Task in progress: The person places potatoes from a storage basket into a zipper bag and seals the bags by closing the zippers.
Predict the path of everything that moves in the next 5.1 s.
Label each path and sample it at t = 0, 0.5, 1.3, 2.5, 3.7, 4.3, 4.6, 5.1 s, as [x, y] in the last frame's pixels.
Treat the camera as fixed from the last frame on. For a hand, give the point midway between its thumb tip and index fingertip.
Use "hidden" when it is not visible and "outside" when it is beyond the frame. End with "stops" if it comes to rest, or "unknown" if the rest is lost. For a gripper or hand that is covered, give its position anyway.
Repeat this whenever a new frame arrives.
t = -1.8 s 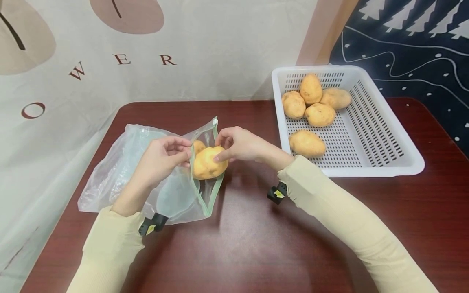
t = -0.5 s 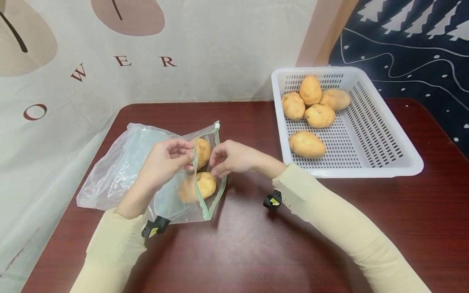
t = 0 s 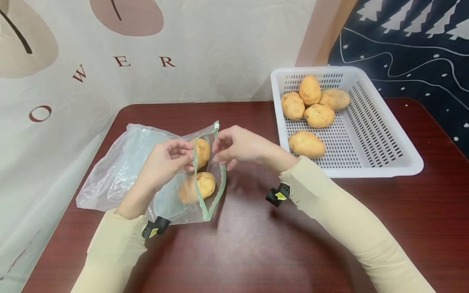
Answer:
large oval yellow potato: [307, 144] [307, 144] [307, 144] [307, 144] [312, 133] [318, 132] stops
right hand: [208, 158] [214, 130] [269, 98] [295, 121] [304, 118] [313, 120] stops

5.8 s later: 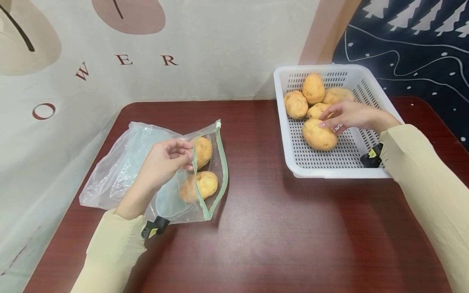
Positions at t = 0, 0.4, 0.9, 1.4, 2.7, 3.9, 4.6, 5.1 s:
large oval yellow potato: [320, 134] [321, 132] [325, 128] [328, 114] [283, 96] [224, 154] [215, 161] [209, 162]
right hand: [314, 123] [317, 121] [322, 115] [327, 102] [282, 83] [218, 143] [209, 152] [205, 155]

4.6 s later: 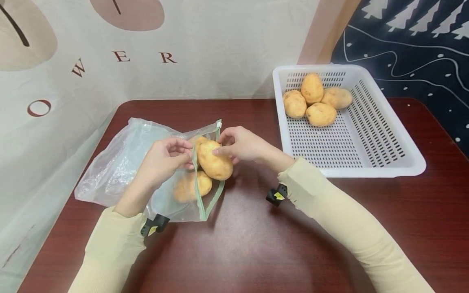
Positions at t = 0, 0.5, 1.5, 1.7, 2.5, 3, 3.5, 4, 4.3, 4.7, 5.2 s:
large oval yellow potato: [215, 160] [208, 161] [193, 173] stops
right hand: [209, 150] [204, 153] [199, 165] [202, 161] [208, 132] [223, 103] [267, 88] [300, 85] [310, 90] [322, 95] [326, 104]

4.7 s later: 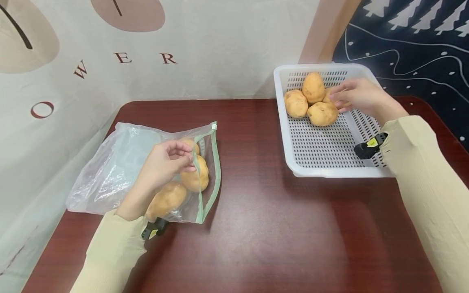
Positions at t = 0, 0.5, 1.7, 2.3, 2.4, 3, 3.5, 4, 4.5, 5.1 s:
oblong yellow potato: [322, 114] [322, 114] [321, 122] [318, 123] [318, 123] [316, 124] [314, 122] [317, 115] [319, 100] [293, 88]
right hand: [324, 95] [327, 104] [320, 114] [319, 117] [318, 118] [315, 118] [315, 118] [318, 110] [321, 96] [296, 83]

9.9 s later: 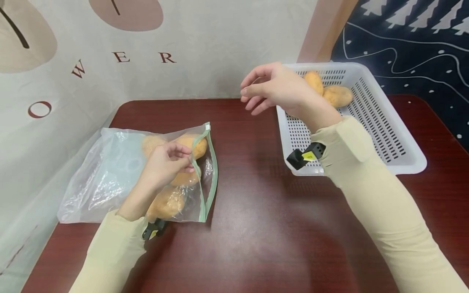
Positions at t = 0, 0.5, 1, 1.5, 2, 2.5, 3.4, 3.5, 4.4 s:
right hand: [236, 91] [272, 84] [298, 91] [301, 97] [300, 97] [297, 101] [295, 101] [294, 101] [296, 97]

